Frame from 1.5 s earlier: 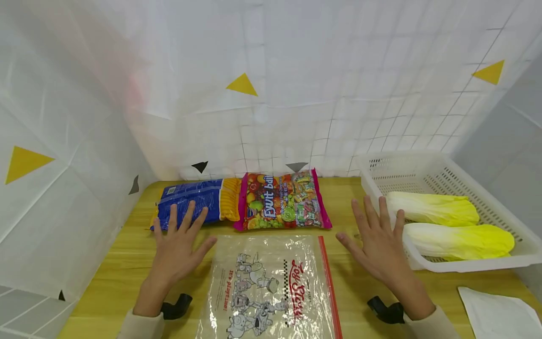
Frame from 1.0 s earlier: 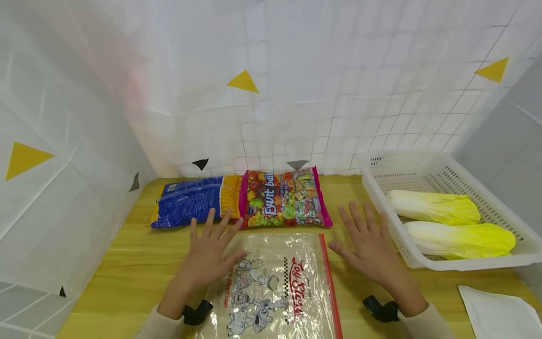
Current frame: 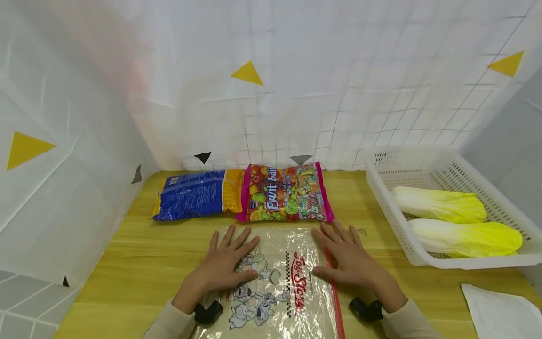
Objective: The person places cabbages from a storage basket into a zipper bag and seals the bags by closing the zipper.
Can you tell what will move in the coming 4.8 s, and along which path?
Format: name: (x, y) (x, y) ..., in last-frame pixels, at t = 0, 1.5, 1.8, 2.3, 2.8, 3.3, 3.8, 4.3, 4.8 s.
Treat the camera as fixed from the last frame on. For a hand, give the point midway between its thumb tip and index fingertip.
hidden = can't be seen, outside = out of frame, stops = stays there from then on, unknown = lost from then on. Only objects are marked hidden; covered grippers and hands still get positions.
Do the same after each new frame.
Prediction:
clear Toy Story zipper bag: (270, 282) (268, 280) (267, 280) (265, 277) (256, 260) (240, 247) stops
right hand: (318, 250) (332, 248) (330, 252) (330, 248) (319, 234) (297, 223) (294, 214) (308, 212) (312, 214)

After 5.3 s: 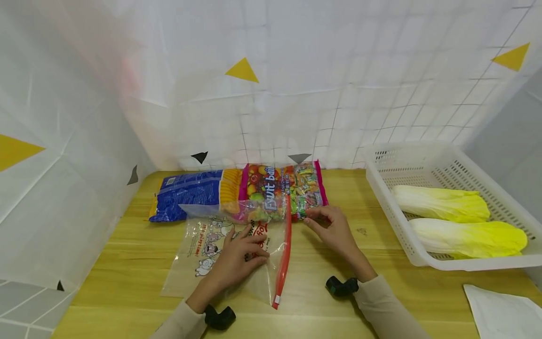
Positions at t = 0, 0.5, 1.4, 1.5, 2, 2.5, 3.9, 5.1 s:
clear Toy Story zipper bag: (233, 248) (235, 244) (234, 243) (234, 244) (234, 242) (239, 245) (244, 227) (234, 232)
left hand: (273, 258) (273, 249) (272, 246) (272, 247) (261, 242) (267, 244) (265, 240) (266, 238)
right hand: (311, 217) (300, 231) (285, 253) (283, 259) (278, 266) (281, 260) (285, 254) (298, 247)

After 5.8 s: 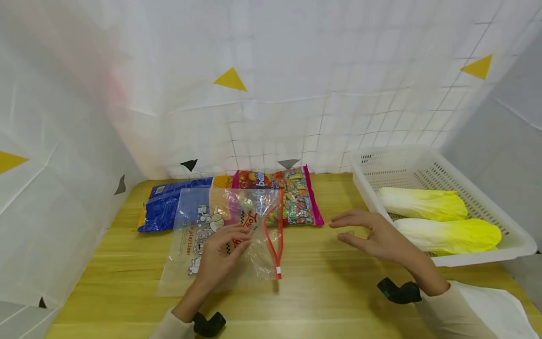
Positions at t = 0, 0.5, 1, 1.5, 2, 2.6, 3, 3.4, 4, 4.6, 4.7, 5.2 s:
yellow and white napa cabbage: (447, 235) (447, 235) (447, 235) (447, 235) (445, 234) (442, 234) (443, 234) (445, 222) (432, 198) (373, 197) (359, 200) (314, 221)
right hand: (339, 232) (367, 219) (417, 214) (435, 224) (439, 231) (449, 228) (451, 228) (458, 210) (448, 189) (391, 193) (377, 197) (329, 216)

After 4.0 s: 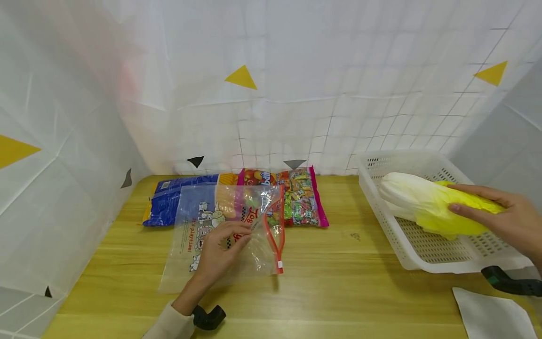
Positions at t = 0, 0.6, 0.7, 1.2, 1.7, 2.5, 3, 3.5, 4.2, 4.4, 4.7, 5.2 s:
yellow and white napa cabbage: (441, 204) (383, 201) (368, 204) (322, 224) (298, 235) (281, 235) (270, 248) (272, 244) (256, 245) (255, 247) (255, 248) (255, 242)
right hand: (456, 195) (399, 197) (384, 201) (335, 219) (310, 230) (295, 228) (292, 243) (301, 231) (290, 230) (289, 230) (283, 243) (285, 238)

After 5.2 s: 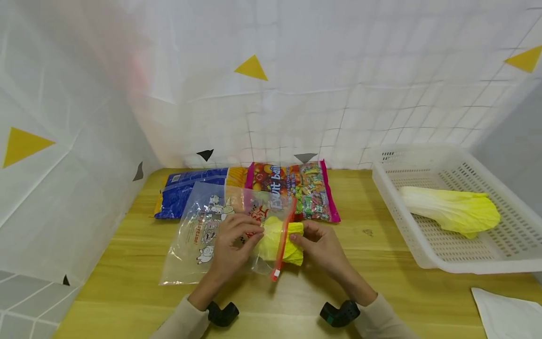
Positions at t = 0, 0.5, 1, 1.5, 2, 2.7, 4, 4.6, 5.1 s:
clear Toy Story zipper bag: (233, 233) (227, 238) (226, 237) (223, 241) (225, 243) (222, 242) (232, 234) stops
yellow and white napa cabbage: (265, 238) (247, 242) (250, 239) (238, 250) (236, 256) (236, 254) (242, 244) stops
right hand: (296, 234) (279, 238) (284, 230) (272, 243) (268, 249) (273, 245) (329, 203) (426, 179) (451, 194)

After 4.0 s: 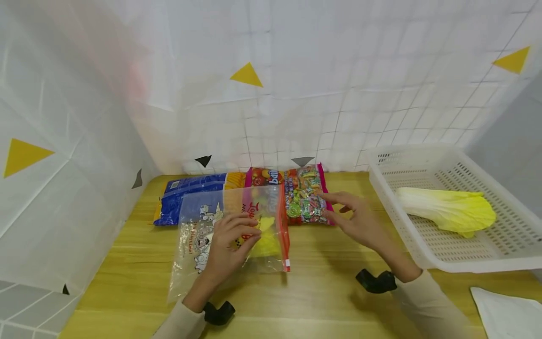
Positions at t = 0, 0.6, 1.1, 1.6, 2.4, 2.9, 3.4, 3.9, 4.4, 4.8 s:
yellow and white napa cabbage: (446, 209) (446, 209) (446, 209) (446, 210) (446, 209) (447, 213) (447, 213) (446, 213) (442, 201) (435, 177)
left hand: (266, 235) (267, 236) (268, 237) (264, 231) (259, 230) (254, 226) (257, 232) (251, 222) stops
right hand: (327, 205) (422, 179) (447, 194) (451, 195) (451, 195) (453, 207) (452, 207) (452, 207) (463, 191) (447, 169)

